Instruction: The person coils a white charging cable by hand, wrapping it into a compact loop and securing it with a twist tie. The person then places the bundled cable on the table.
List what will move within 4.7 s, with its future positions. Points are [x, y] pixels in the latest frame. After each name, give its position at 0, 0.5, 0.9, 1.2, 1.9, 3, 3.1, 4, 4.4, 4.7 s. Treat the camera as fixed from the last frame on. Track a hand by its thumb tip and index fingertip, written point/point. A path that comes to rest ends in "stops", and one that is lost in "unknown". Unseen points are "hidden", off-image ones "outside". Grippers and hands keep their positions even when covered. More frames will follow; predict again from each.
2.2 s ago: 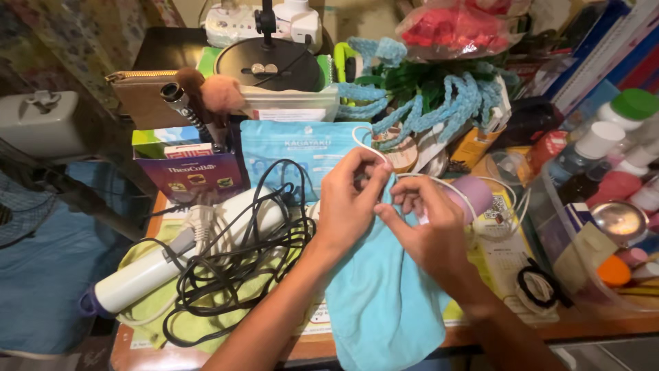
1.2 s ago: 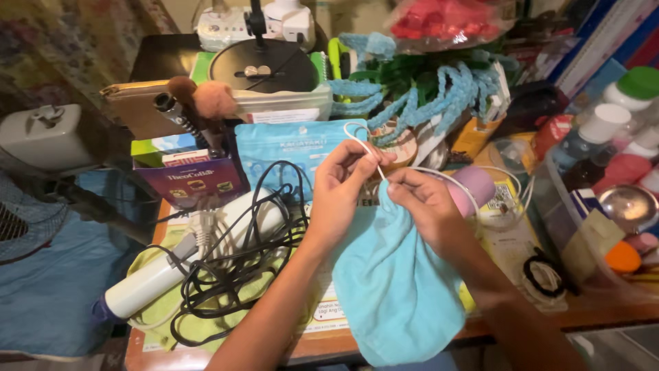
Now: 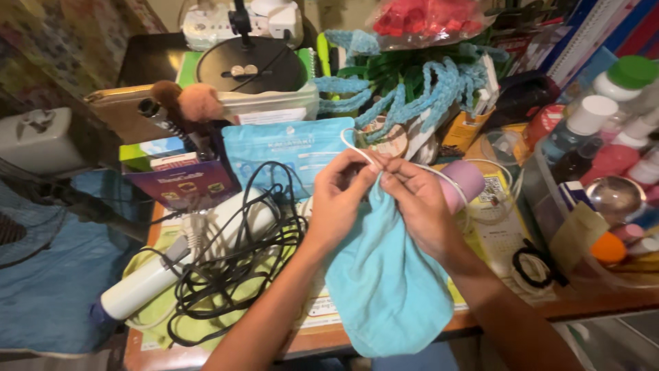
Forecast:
white charging cable: [383, 171] [384, 167] [374, 173] [380, 168] [375, 171] [378, 172] [384, 168] [377, 168] [370, 168] [370, 166]
left hand: [374, 168]/[378, 165] [376, 166]/[379, 163] [355, 155]/[357, 152] [376, 165]/[372, 163] [356, 152]/[358, 152] [345, 146]/[353, 148] [376, 161]/[381, 161] [359, 150]/[363, 148] [346, 146]/[350, 148] [362, 154]/[364, 155]

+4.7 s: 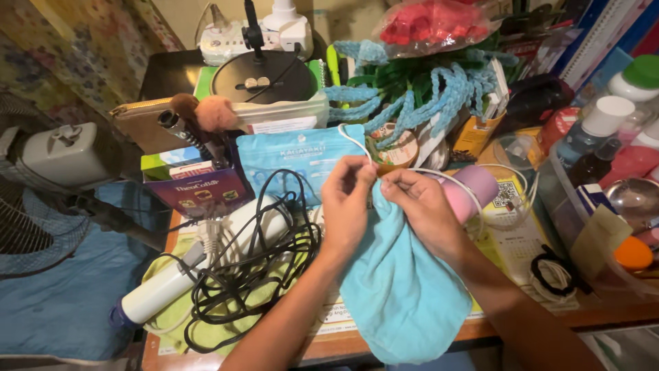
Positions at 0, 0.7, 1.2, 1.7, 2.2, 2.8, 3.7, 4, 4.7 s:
white charging cable: [379, 175] [382, 178] [381, 185] [392, 171] [385, 173] stops
left hand: [371, 163]/[373, 165] [379, 172]/[382, 166] [369, 164]/[373, 165] [382, 174]/[380, 167] [374, 168]/[374, 165] [377, 171]/[377, 170] [379, 170]/[381, 172] [364, 161]/[368, 158] [376, 169]/[376, 160]
right hand: [386, 186]/[379, 186] [389, 184]/[383, 184] [392, 184]/[385, 184] [403, 173]/[400, 173] [393, 182]/[387, 177] [392, 183]/[385, 182] [392, 184]/[386, 187] stops

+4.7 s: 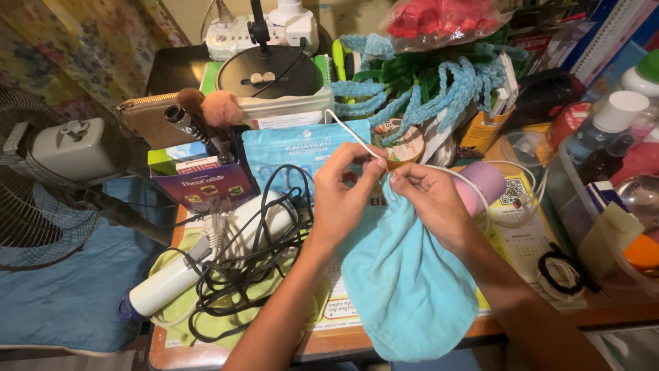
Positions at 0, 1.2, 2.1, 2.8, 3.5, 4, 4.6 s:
left hand: [380, 163]/[380, 154] [378, 164]/[378, 164] [371, 156]/[377, 159] [352, 148]/[356, 150] [363, 149]/[368, 156] [343, 144]/[348, 148] [380, 163]/[382, 162]

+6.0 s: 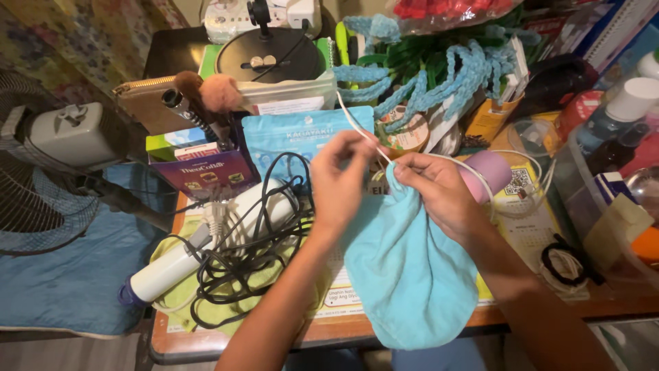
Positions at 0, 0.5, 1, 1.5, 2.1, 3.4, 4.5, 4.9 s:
left hand: [371, 144]/[376, 143] [385, 152]/[386, 152] [372, 143]/[375, 143] [362, 140]/[365, 142] [371, 147]/[373, 148] [389, 158]/[390, 139] [390, 155]/[392, 154] [381, 155]/[385, 156]

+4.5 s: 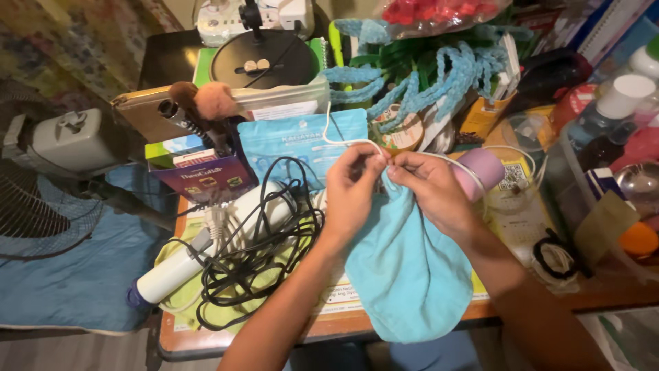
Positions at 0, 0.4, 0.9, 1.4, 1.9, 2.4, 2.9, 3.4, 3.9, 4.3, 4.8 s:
white charging cable: [386, 162] [384, 163] [382, 164] [387, 155] [388, 157] [388, 159] [401, 154] [389, 155] [385, 159] stops
left hand: [380, 154]/[383, 153] [373, 154]/[377, 155] [358, 145]/[377, 141] [381, 155]/[386, 148] [362, 143]/[371, 138] [384, 155]/[389, 154] [384, 152]/[392, 150] [384, 154]/[388, 146] [361, 139]/[363, 138] [381, 157]/[382, 157] [376, 156]/[375, 153]

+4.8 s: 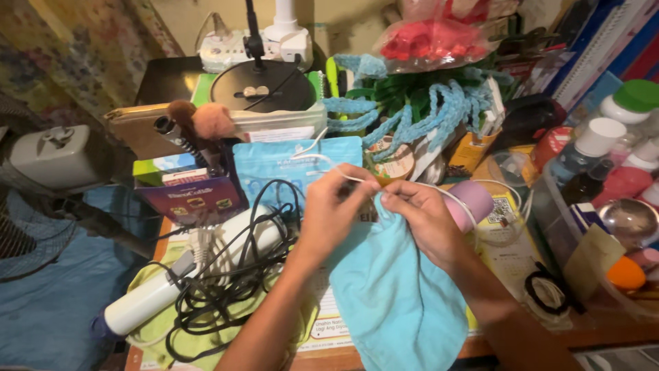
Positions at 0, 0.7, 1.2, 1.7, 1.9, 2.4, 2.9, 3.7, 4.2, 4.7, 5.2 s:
left hand: [374, 184]/[372, 181] [382, 190]/[382, 187] [371, 182]/[372, 181] [361, 176]/[361, 174] [382, 190]/[383, 186] [379, 183]/[383, 182] [371, 176]/[373, 172] [352, 166]/[353, 167] [344, 163]/[346, 168] [358, 176]/[363, 179] [380, 185]/[381, 190]

